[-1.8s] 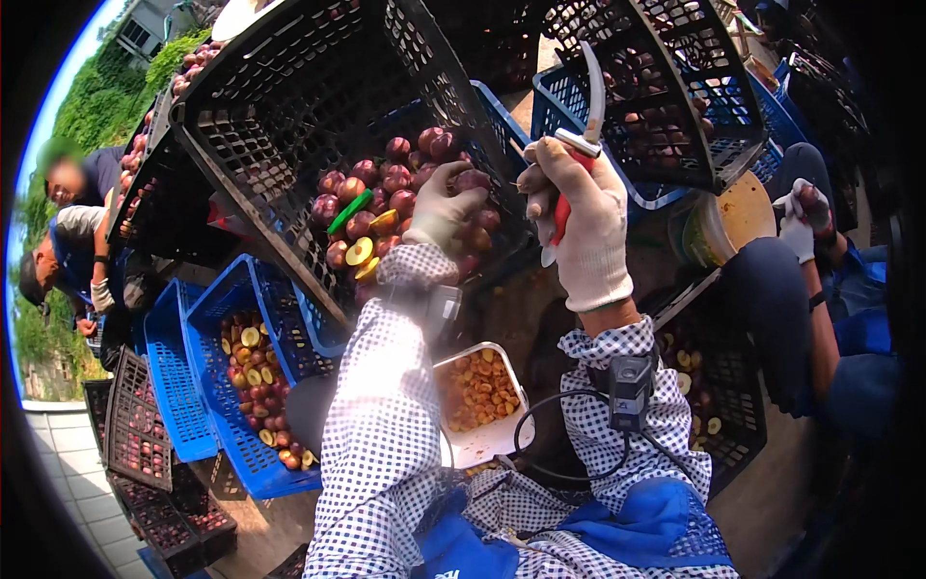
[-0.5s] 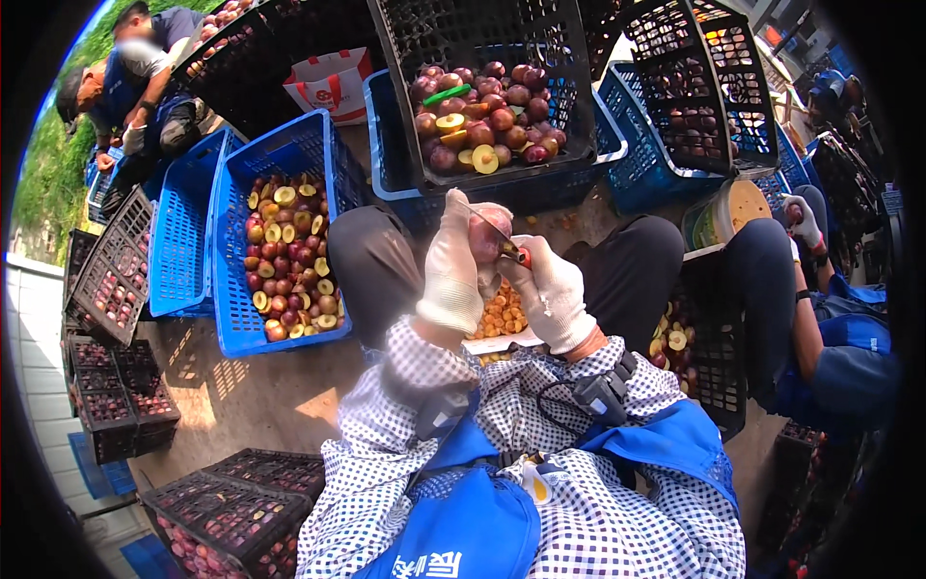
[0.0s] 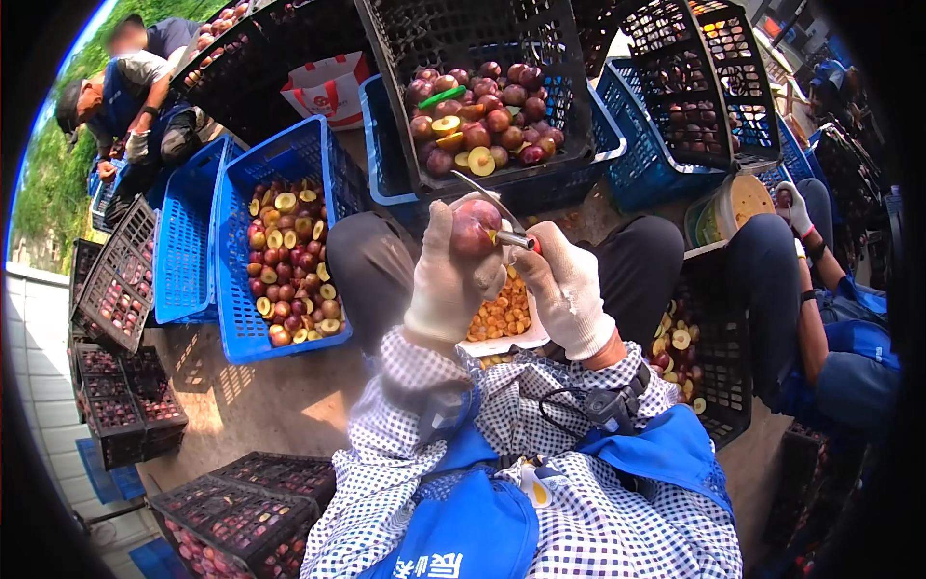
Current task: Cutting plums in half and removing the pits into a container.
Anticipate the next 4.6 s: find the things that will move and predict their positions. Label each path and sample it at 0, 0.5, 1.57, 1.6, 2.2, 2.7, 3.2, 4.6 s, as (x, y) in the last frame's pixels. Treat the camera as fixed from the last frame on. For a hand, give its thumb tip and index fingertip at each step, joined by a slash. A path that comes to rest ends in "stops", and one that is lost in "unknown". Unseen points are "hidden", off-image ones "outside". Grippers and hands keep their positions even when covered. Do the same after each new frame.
curved knife with red handle: (518, 236) (502, 251) (511, 248) (511, 247) (492, 229) (474, 212) (481, 230) (517, 184)
reddish-purple plum: (475, 227) (481, 246) (469, 218) (470, 220) (487, 234) (473, 234) (487, 255) (487, 224)
left hand: (429, 201)/(495, 208) (447, 223)/(485, 225) (462, 235)/(479, 203) (464, 234)/(477, 201) (516, 259)/(489, 219) (495, 259)/(495, 210) (520, 276)/(501, 236) (502, 221)/(482, 189)
right hand: (514, 253)/(520, 253) (487, 268)/(506, 263) (505, 275)/(497, 260) (504, 274)/(496, 260) (512, 261)/(504, 255) (484, 271)/(470, 229) (498, 293)/(481, 266) (503, 203)/(497, 202)

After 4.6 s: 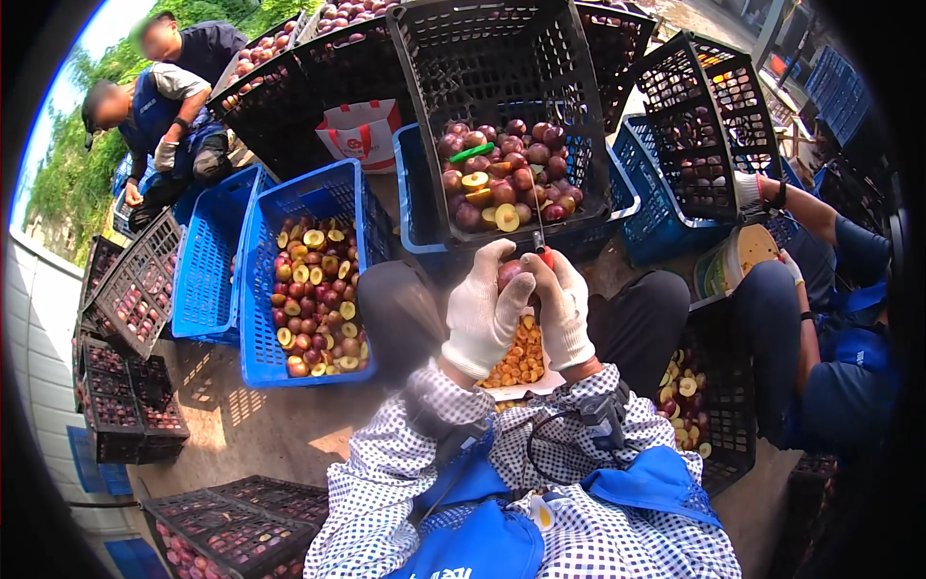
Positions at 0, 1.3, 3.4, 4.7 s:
curved knife with red handle: (541, 242) (535, 168) (632, 194) (626, 205)
reddish-purple plum: (514, 276) (510, 221) hidden hidden
left hand: (528, 274)/(510, 244) (501, 226)/(494, 219) unknown
right hand: (529, 258)/(522, 257) (526, 175)/(515, 196) (616, 199)/(630, 206) (622, 221)/(628, 220)

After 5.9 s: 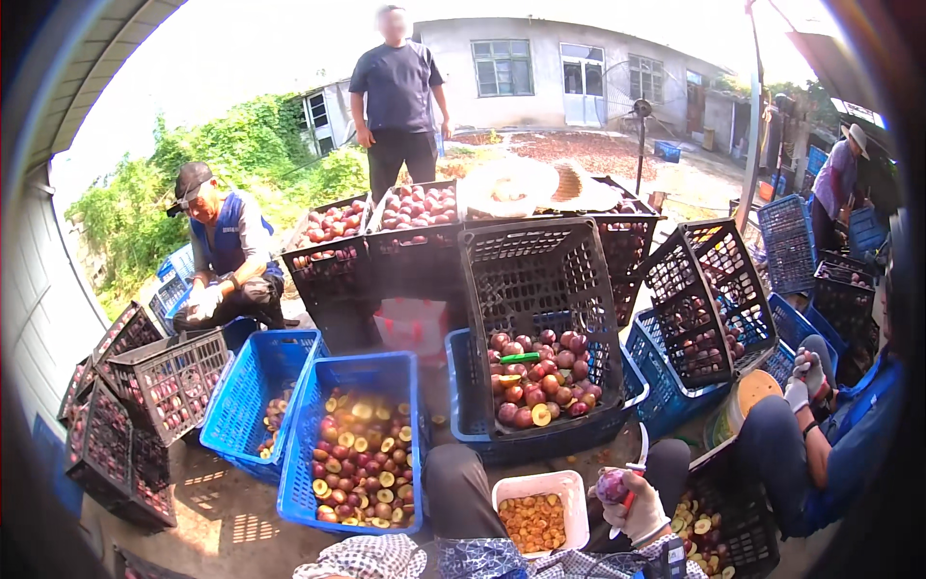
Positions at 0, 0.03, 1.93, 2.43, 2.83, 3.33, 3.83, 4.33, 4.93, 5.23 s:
curved knife with red handle: (638, 469) (638, 469) (624, 497) (619, 498) (627, 473) (579, 455) (575, 441) (576, 453) (605, 445) (572, 456)
dark red plum: (613, 486) (614, 487) (599, 515) (594, 518) (601, 493) (565, 493) (524, 447) (558, 469) (524, 445) (542, 460)
right hand: (633, 473)/(607, 475) (634, 473)/(609, 475) (607, 503)/(597, 500) (602, 507)/(591, 505) (615, 470)/(598, 478) (574, 464)/(580, 463) (572, 456)/(566, 453) (563, 474)/(564, 456) (606, 458)/(591, 465) (571, 466)/(571, 470)

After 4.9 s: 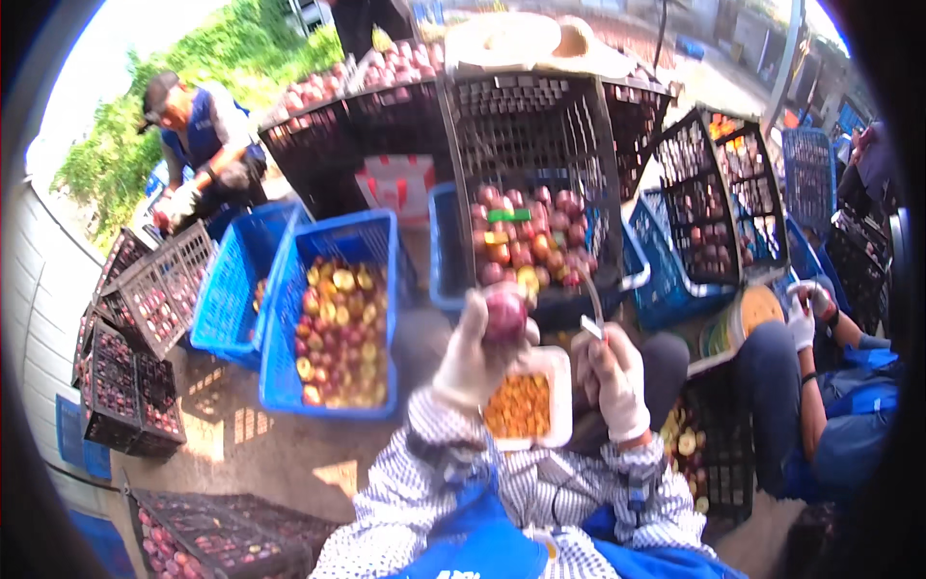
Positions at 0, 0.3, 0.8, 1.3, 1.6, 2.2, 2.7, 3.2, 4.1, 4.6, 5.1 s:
curved knife with red handle: (598, 327) (557, 335) (539, 342) (536, 368) (555, 330) (580, 339) (562, 365) (555, 369) (538, 336) (555, 365) (561, 362)
dark red plum: (502, 314) (522, 335) (516, 342) (522, 367) (535, 337) (548, 331) (521, 342) (527, 347) (538, 350) (530, 352) (519, 343)
left hand: (466, 297)/(523, 300) (477, 299)/(534, 306) (480, 300)/(532, 323) (511, 338)/(528, 354) (526, 322)/(538, 318) (524, 327)/(564, 310) (504, 343)/(543, 325) (505, 340)/(547, 332) (560, 367)/(541, 336) (548, 380)/(533, 330) (533, 369)/(517, 336)
right hand: (598, 343)/(580, 349) (554, 347)/(555, 352) (531, 388)/(535, 363) (531, 384)/(542, 370) (547, 352)/(553, 358) (602, 347)/(564, 388) (565, 376)/(562, 367) (556, 384)/(559, 371) (549, 380)/(546, 351) (545, 381)/(536, 358) (555, 375)/(560, 373)

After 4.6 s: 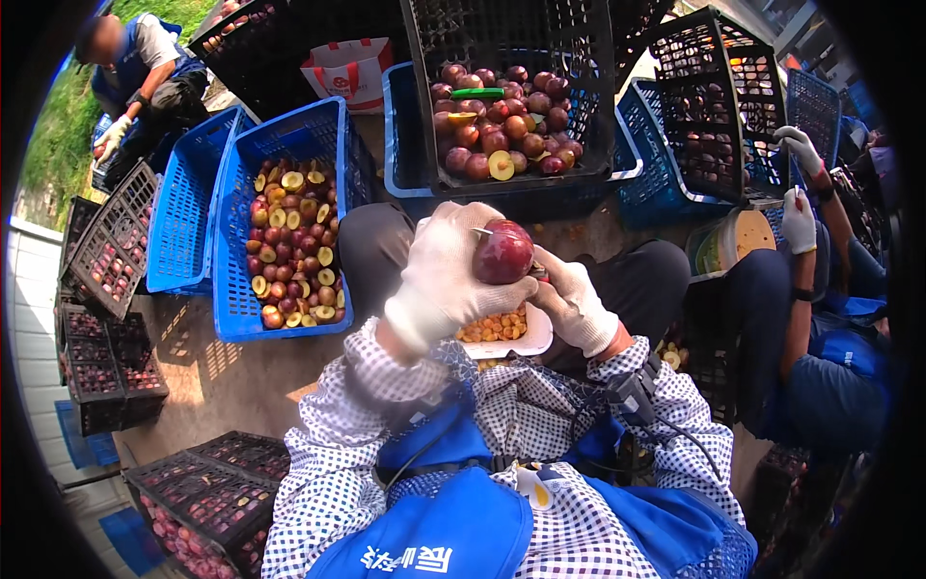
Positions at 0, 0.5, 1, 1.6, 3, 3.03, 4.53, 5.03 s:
curved knife with red handle: (532, 268) (540, 264) (546, 172) (591, 157) (573, 207) (549, 191) (652, 120) (735, 323)
dark red plum: (501, 252) (485, 240) (517, 192) (549, 208) (511, 238) (505, 237) hidden hidden
light red plum: hidden hidden hidden hidden hidden hidden (551, 87) (462, 175)
left hand: (524, 289)/(504, 224) (505, 276)/(483, 231) (506, 186)/(505, 158) (527, 195)/(536, 181) (484, 197)/(521, 220) (487, 198)/(520, 221) (565, 102)/(555, 78) (460, 163)/(475, 145)
right hand: (520, 288)/(508, 257) (533, 281)/(538, 277) (532, 197)/(530, 181) (569, 164)/(550, 175) (585, 135)/(572, 141) (567, 113)/(554, 119) (649, 119)/(633, 124) (751, 322)/(713, 345)

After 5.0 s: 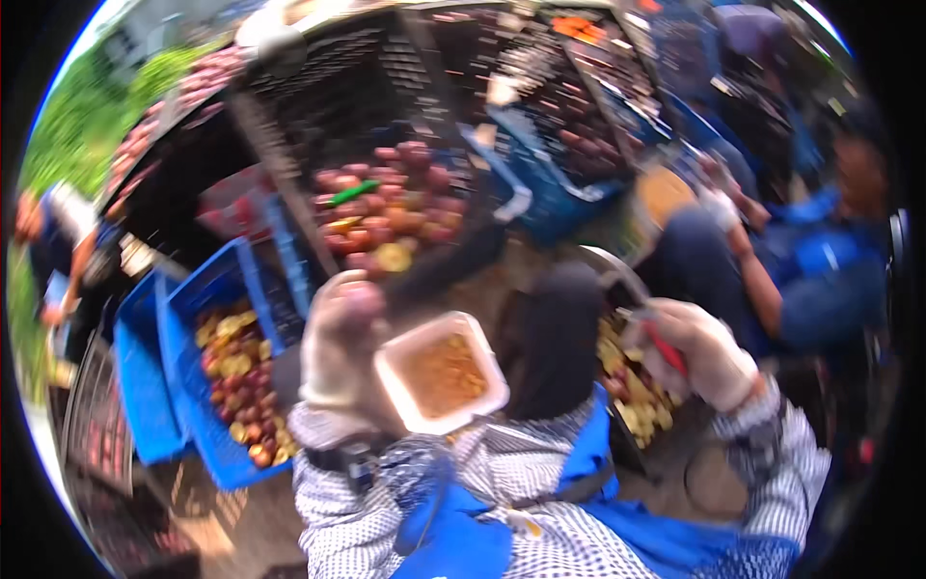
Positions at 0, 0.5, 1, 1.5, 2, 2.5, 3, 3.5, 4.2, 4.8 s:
curved knife with red handle: (645, 316) (562, 169) (513, 224) (512, 255) (439, 347) (448, 346) (460, 320) (470, 355) (448, 358) (444, 351)
light red plum: (357, 303) (428, 384) (470, 413) (382, 327) (412, 346) (424, 349) (432, 334) (395, 346) (408, 357) (406, 353)
left hand: (350, 295)/(359, 270) (428, 396)/(435, 349) (461, 409)/(480, 383) (317, 328)/(393, 289) (353, 327)/(425, 315) (396, 333)/(436, 333) (453, 341)/(429, 305) (346, 360)/(407, 321) (411, 369)/(412, 321) (408, 380)/(419, 321)
right hand: (659, 308)/(634, 344) (561, 156)/(545, 174) (509, 217)/(516, 235) (519, 269)/(502, 279) (454, 364)/(446, 371) (448, 367)/(452, 348) (460, 336)/(465, 333) (475, 372)/(471, 365) (449, 388)/(438, 359) (438, 380)/(429, 335)

